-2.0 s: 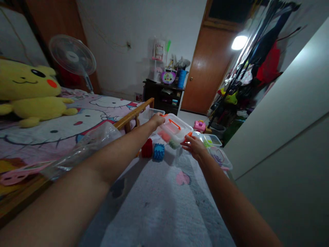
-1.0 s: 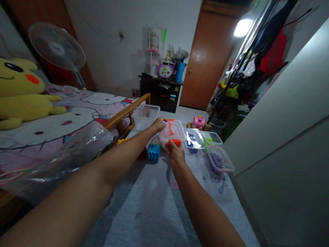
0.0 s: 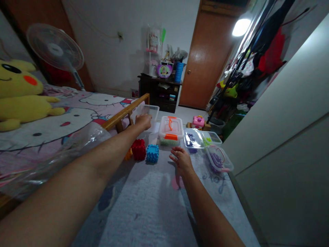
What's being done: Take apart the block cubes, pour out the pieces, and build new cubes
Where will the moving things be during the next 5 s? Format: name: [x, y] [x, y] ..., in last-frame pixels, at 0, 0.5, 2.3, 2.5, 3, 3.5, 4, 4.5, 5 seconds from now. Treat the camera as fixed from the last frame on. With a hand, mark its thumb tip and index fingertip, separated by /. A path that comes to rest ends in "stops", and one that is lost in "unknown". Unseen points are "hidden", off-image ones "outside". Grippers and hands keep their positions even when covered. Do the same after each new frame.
large clear plastic tub: [148, 115] [148, 115] [145, 96] [171, 143] [183, 221] [166, 212] [157, 209] [148, 207] [145, 206]
left hand: [148, 124]/[152, 120] [152, 122]/[151, 123] [145, 116]/[149, 111] [172, 187]/[186, 177] [134, 216]/[143, 182] [136, 183]/[142, 167] [142, 169]/[145, 157] [135, 168]/[140, 159] [133, 168]/[143, 164]
right hand: [174, 153]/[176, 148] [168, 153]/[170, 146] unknown

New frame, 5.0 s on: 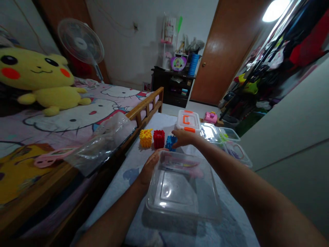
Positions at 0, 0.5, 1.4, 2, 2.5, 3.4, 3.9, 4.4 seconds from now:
stack of blue block pieces: [171, 140] [169, 141] [170, 139] [179, 174] [183, 187] [180, 196] [185, 200] [192, 201]
right hand: [173, 149]/[171, 136] [171, 149]/[170, 140] [171, 148]/[171, 139] [183, 186]/[175, 167] [190, 197]/[183, 182] [187, 206]/[174, 189] [189, 210]/[182, 204] [180, 149]/[178, 149]

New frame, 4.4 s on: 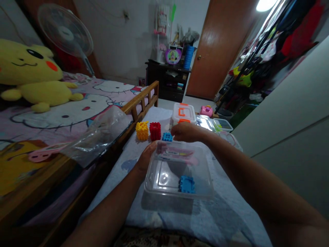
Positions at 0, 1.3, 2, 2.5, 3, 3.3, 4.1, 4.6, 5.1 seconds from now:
stack of blue block pieces: [167, 137] hidden [180, 160] [170, 168] [172, 169] [174, 170] [179, 171] [186, 169] [185, 170]
left hand: [158, 144]/[165, 145] [167, 162]/[171, 144] [168, 161]/[172, 144] [169, 158]/[176, 154] [167, 158]/[176, 152] [174, 163]/[181, 154] [173, 174]/[182, 160] [182, 172]/[188, 160] [180, 169]/[185, 161]

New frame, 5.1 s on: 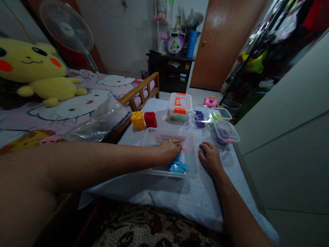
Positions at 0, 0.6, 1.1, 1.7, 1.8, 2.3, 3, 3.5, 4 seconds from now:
stack of blue block pieces: [177, 157] [177, 153] [176, 150] [176, 152] [176, 153] [177, 155] [179, 154] [180, 153] [183, 154]
left hand: [172, 156]/[178, 149] [175, 161]/[185, 158] [174, 170]/[176, 166] [178, 165]/[178, 164] [178, 166]/[179, 166] [176, 155]/[183, 146] [172, 156]/[179, 145] [173, 156]/[180, 143] [177, 160]/[184, 157]

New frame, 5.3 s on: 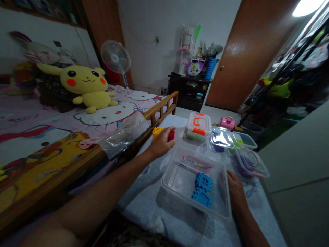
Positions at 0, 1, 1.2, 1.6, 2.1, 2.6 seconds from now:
stack of red block pieces: [171, 134] [171, 135] [172, 135] [172, 135] [172, 135] [177, 130]
left hand: [175, 141]/[176, 129] [168, 142]/[172, 135] [167, 142]/[172, 135] [168, 142]/[172, 135] [168, 141]/[171, 135] [173, 137]/[177, 130]

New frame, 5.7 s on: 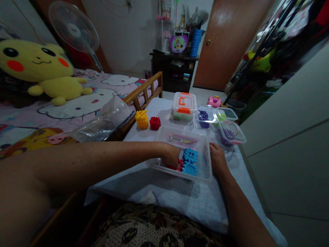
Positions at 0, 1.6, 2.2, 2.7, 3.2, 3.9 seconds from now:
stack of red block pieces: [155, 123] [155, 123] [158, 126] [160, 125] [161, 125] [179, 144]
left hand: [176, 169]/[177, 163] [172, 160]/[180, 155] [151, 130]/[161, 121] unknown

